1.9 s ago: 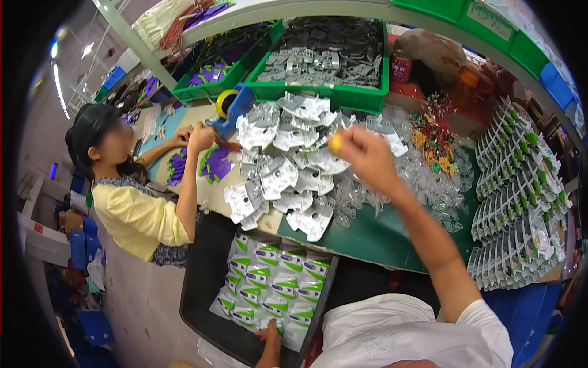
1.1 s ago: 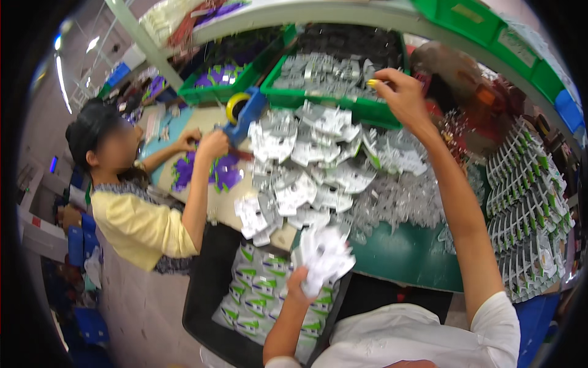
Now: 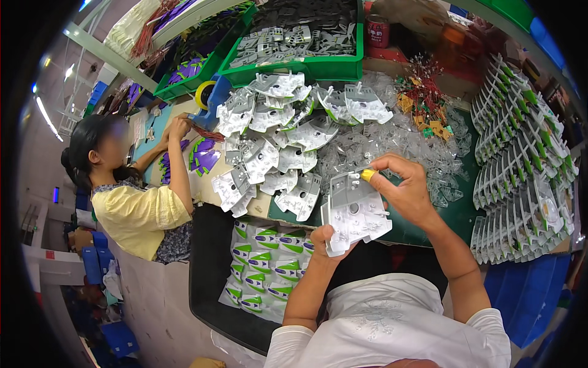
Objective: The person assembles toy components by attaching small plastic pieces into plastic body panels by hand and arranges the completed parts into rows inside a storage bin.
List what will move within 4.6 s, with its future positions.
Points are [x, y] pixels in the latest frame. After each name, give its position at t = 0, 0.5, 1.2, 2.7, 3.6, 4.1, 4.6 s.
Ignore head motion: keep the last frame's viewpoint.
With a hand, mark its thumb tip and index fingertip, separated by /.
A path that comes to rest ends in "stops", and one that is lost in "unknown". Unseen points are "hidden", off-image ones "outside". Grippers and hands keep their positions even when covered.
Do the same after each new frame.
white and green toy body panel: [361, 215] [366, 120] [345, 101] stops
white and green toy body panel: [337, 240] [347, 223] [331, 226] [359, 197] [321, 150] [340, 158] [368, 154]
small gray plastic plate: [349, 187] [357, 95] [350, 89] stops
left hand: [329, 230]/[362, 184] [322, 216]/[351, 188] [297, 218]/[326, 190] [357, 218]/[351, 208] [317, 162]/[315, 159] [345, 165]/[332, 156] [363, 175]/[355, 152]
right hand: [375, 176]/[374, 172] [374, 94]/[370, 90] [354, 38]/[350, 33] [378, 178]/[375, 160] [328, 135]/[339, 111] [353, 178]/[355, 154] [378, 114]/[377, 107]

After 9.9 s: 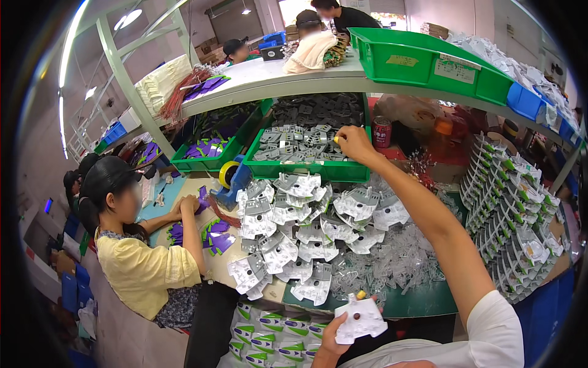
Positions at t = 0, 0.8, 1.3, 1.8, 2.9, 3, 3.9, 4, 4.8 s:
white and green toy body panel: [360, 320] [394, 310] [393, 312] [356, 297] [319, 255] stops
small gray plastic plate: hidden [381, 300] [376, 302] [338, 278] [314, 236] stops
left hand: [348, 315]/[362, 298] [384, 310]/[377, 292] [385, 310]/[374, 292] [331, 285]/[338, 281] outside outside [312, 334]/[323, 336] [316, 333]/[326, 332] [262, 351]/[250, 353]
right hand: [342, 141]/[342, 141] [407, 292]/[391, 285] [393, 292]/[383, 277] [391, 274]/[382, 269] [396, 284]/[389, 280] [396, 283]/[389, 278] [338, 132]/[330, 123] [339, 129]/[332, 122] [398, 266]/[394, 255]

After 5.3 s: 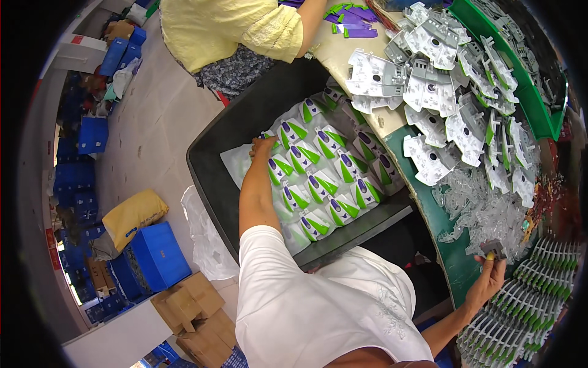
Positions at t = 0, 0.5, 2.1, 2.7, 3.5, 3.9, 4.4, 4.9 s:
white and green toy body panel: [267, 140] [274, 166] [501, 200] [515, 137] stops
white and green toy body panel: [279, 168] [281, 174] [416, 228] [409, 219] [437, 184] [443, 183] [441, 39] [421, 33]
small gray plastic plate: [492, 249] [490, 231] [526, 184] [536, 143] stops
small gray plastic plate: hidden hidden hidden hidden [492, 152] [474, 166] [467, 28] hidden
left hand: [276, 139]/[255, 141] [286, 166]/[258, 168] [419, 218]/[446, 219] [413, 212]/[441, 204] [437, 177]/[448, 159] [448, 172]/[445, 167] [476, 39]/[438, 6] unknown
right hand: [493, 258]/[494, 246] [492, 238]/[499, 222] [531, 190]/[531, 179] [554, 98]/[552, 83] [501, 153]/[501, 142] [487, 167]/[487, 151] unknown

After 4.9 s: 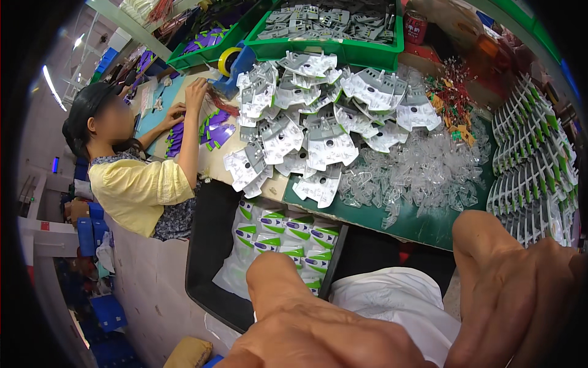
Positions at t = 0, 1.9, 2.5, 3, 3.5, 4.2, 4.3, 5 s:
white and green toy body panel: hidden [310, 287] [305, 290] [282, 277] [278, 283] [397, 259] [394, 258] [345, 115]
white and green toy body panel: hidden [281, 278] [281, 278] hidden hidden [384, 287] [380, 287] [346, 256]
small gray plastic plate: hidden [393, 74] [407, 186] [411, 196] [409, 210] [399, 240] [393, 241] [360, 89]
right hand: [504, 366]/[496, 367] [419, 73]/[414, 65] [428, 171]/[424, 163] [432, 184]/[428, 176] [421, 195]/[416, 190] [403, 225]/[399, 219] [397, 227]/[392, 223] [388, 41]/[387, 39]

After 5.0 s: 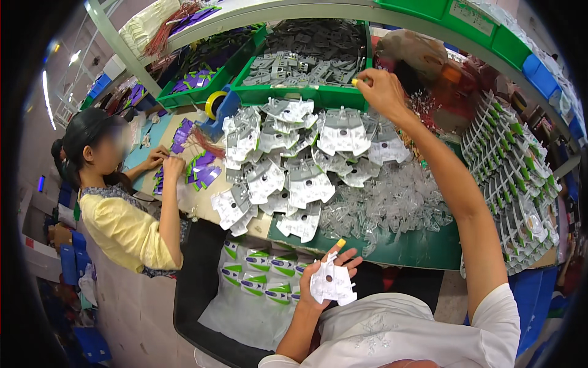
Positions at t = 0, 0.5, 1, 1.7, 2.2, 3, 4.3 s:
white and green toy body panel: [332, 282] [331, 276] [338, 250] [344, 194] [316, 118] stops
white and green toy body panel: hidden hidden hidden [231, 274] [231, 274] [231, 273] [291, 272]
white and green toy body panel: hidden hidden hidden [253, 285] [253, 285] [253, 285] [281, 290]
small gray plastic plate: hidden hidden [339, 103] [328, 164] [322, 104] stops
small gray plastic plate: hidden hidden hidden hidden hidden [369, 56] [357, 243]
left hand: [318, 265]/[343, 245] [316, 255]/[347, 239] [333, 251]/[321, 233] [299, 228]/[317, 208] [296, 264]/[309, 254] [236, 265]/[221, 279] [287, 293]/[280, 268]
right hand: [360, 83]/[360, 81] [341, 63]/[351, 58] [345, 103]/[348, 97] [342, 153]/[338, 146] [319, 59]/[322, 54] [388, 62]/[382, 62] [375, 232]/[375, 226]

